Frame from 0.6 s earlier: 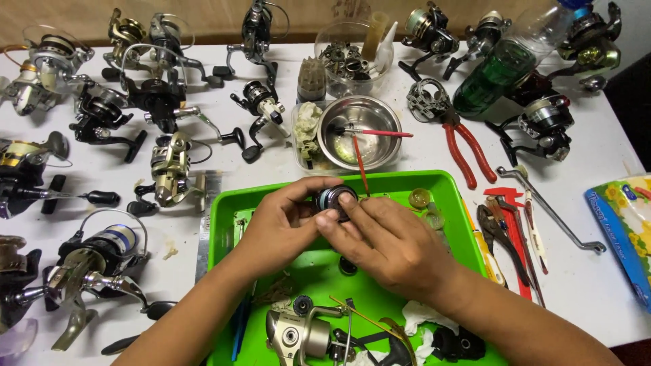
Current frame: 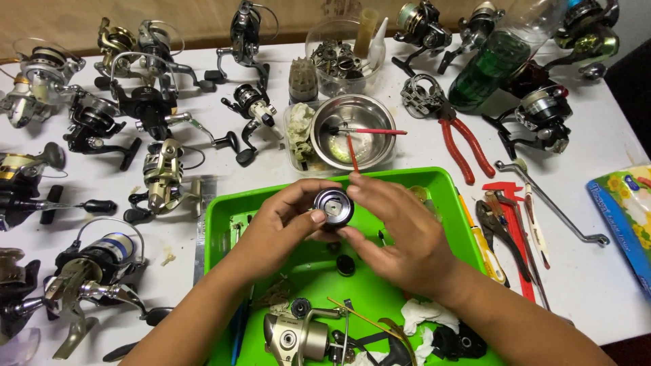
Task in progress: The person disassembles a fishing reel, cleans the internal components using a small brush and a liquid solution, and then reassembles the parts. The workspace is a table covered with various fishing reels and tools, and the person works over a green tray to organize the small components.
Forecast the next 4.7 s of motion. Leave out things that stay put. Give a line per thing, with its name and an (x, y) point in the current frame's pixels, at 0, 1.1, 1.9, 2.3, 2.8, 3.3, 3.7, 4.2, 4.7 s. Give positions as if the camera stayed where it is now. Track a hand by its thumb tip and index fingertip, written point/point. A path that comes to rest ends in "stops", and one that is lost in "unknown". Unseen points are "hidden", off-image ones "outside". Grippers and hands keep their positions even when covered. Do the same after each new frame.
black and silver reel spool: (333, 207) (329, 224) (313, 216) (310, 216) (312, 214) (314, 216) (321, 232) (330, 254) (328, 254)
thin yellow stick brush: (364, 318) (364, 318) (364, 318) (364, 318) (361, 305) (403, 300) (394, 220) (375, 258) (378, 256)
left hand: (325, 216)/(337, 189) (318, 217)/(343, 203) (321, 208)/(338, 207) (317, 205)/(333, 205) (318, 205)/(336, 200) (313, 207)/(339, 200) (320, 222)/(353, 220) (328, 243)/(355, 249) (325, 244)/(353, 247)
right hand: (343, 228)/(352, 191) (325, 253)/(341, 220) (440, 244)/(426, 216) (402, 289)/(405, 280) (373, 318)/(381, 314) (410, 309)/(389, 238) (370, 237)/(364, 224) (351, 265)/(344, 261) (347, 264)/(343, 257)

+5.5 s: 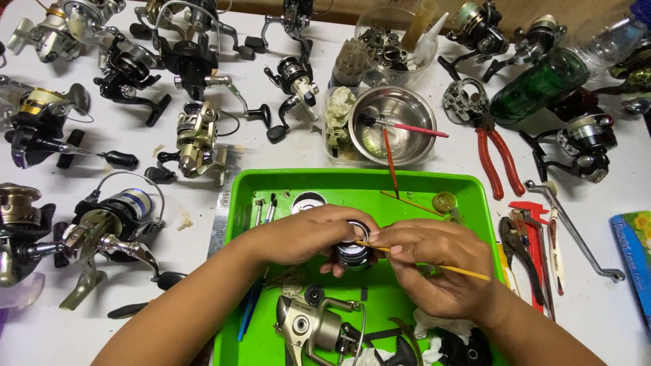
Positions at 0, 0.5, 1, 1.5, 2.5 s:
black and silver reel spool: (353, 245) (349, 237) (338, 221) (362, 229) (364, 258)
thin yellow stick brush: (425, 261) (454, 244) (400, 294) (379, 306) (379, 306)
slim metal pick tool: (546, 268) (546, 268) (546, 268) (547, 274) (571, 256)
left hand: (356, 231)/(377, 239) (360, 226)/(373, 243) (343, 207)/(358, 219) (362, 219)/(380, 218) (369, 241)/(397, 259)
right hand: (395, 261)/(401, 257) (459, 251)/(427, 256) (436, 322)/(436, 287) (544, 249)/(531, 235) (561, 267)/(586, 246)

